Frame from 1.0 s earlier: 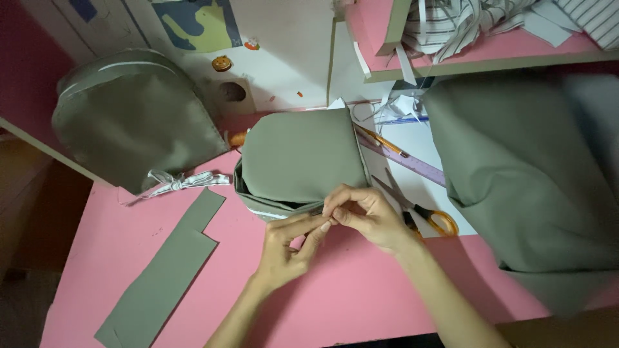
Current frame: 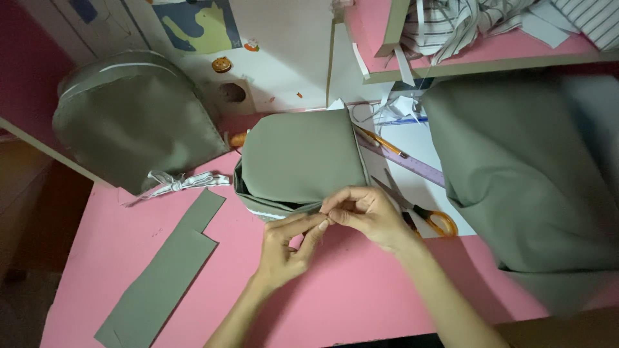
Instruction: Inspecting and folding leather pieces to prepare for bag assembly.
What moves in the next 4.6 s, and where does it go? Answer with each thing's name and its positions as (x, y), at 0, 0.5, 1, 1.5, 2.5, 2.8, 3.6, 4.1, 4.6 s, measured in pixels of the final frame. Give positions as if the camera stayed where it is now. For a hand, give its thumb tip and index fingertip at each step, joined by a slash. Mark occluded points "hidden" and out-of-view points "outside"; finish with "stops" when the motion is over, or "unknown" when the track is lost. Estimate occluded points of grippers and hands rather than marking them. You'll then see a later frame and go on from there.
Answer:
left hand: (325, 223)/(334, 222) (325, 222)/(336, 221) (328, 222)/(340, 219) (316, 211)/(325, 207) (291, 197)/(300, 195) (301, 201)/(308, 195) (278, 191)/(289, 189) (308, 200)/(305, 195) (261, 182)/(260, 181)
right hand: (328, 212)/(324, 207) (329, 214)/(324, 211) (337, 202)/(330, 202) (351, 196)/(345, 184) (331, 201)/(323, 189) (304, 231)/(306, 217) (385, 137)/(384, 132) (349, 188)/(344, 186) (358, 186)/(358, 166)

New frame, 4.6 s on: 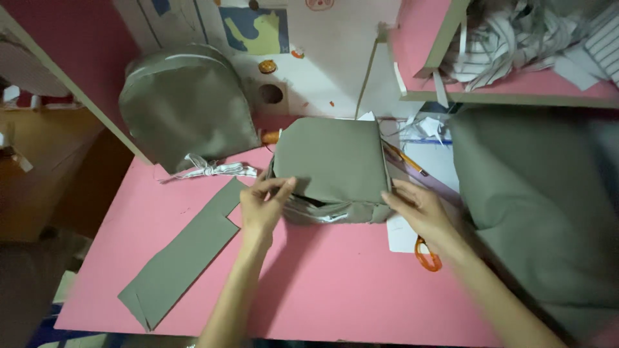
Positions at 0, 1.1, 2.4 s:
partly sewn olive leather bag: (331, 170) (348, 153) (342, 168)
left hand: (294, 179)/(292, 178) (312, 192)/(312, 186) (255, 215)/(255, 212)
right hand: (382, 196)/(383, 178) (421, 162)/(409, 170) (388, 184)/(383, 180)

